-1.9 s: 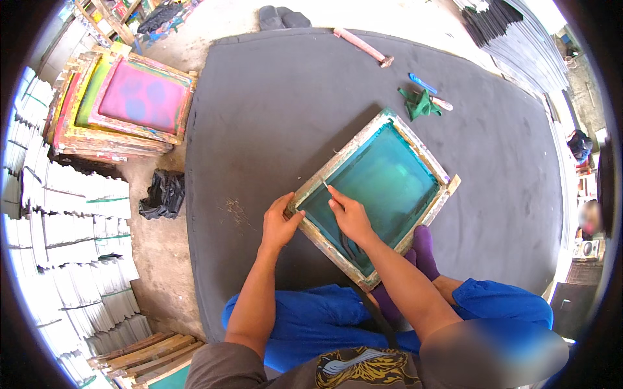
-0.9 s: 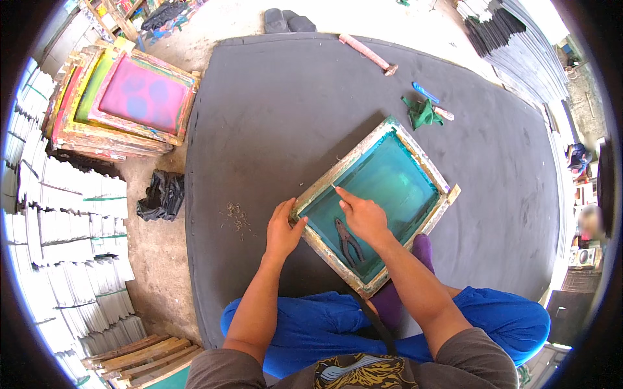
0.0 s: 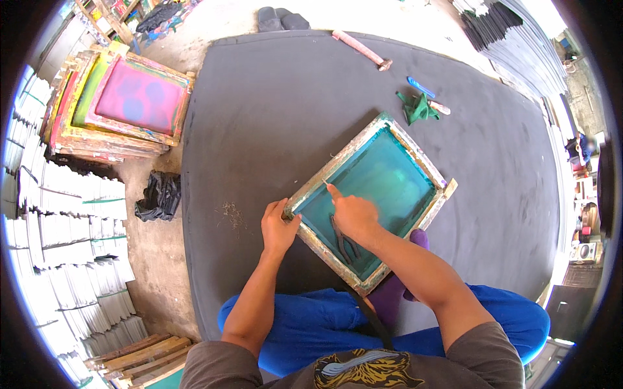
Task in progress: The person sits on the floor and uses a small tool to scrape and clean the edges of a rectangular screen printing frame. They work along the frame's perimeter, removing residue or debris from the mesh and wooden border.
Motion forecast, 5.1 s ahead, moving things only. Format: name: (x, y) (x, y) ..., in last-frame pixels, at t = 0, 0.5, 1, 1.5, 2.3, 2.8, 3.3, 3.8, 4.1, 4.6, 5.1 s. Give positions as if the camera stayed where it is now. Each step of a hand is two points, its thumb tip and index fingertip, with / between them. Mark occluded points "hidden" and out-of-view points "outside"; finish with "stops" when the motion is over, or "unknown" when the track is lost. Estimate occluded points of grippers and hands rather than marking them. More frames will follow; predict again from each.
small metal scraping tool: (328, 186) (328, 187) (334, 193) (334, 188) (336, 183) (337, 182) (331, 181) (343, 189) (341, 192) (337, 181) (340, 178)
right hand: (337, 201)/(333, 184) (334, 200)/(332, 184) (338, 197)/(337, 181) (339, 192)/(334, 183) (343, 198)/(340, 183) (344, 201)/(340, 184) (343, 196)/(339, 180) (339, 192)/(338, 174) (341, 192)/(339, 176) (338, 188)/(335, 173) (348, 195)/(344, 179)

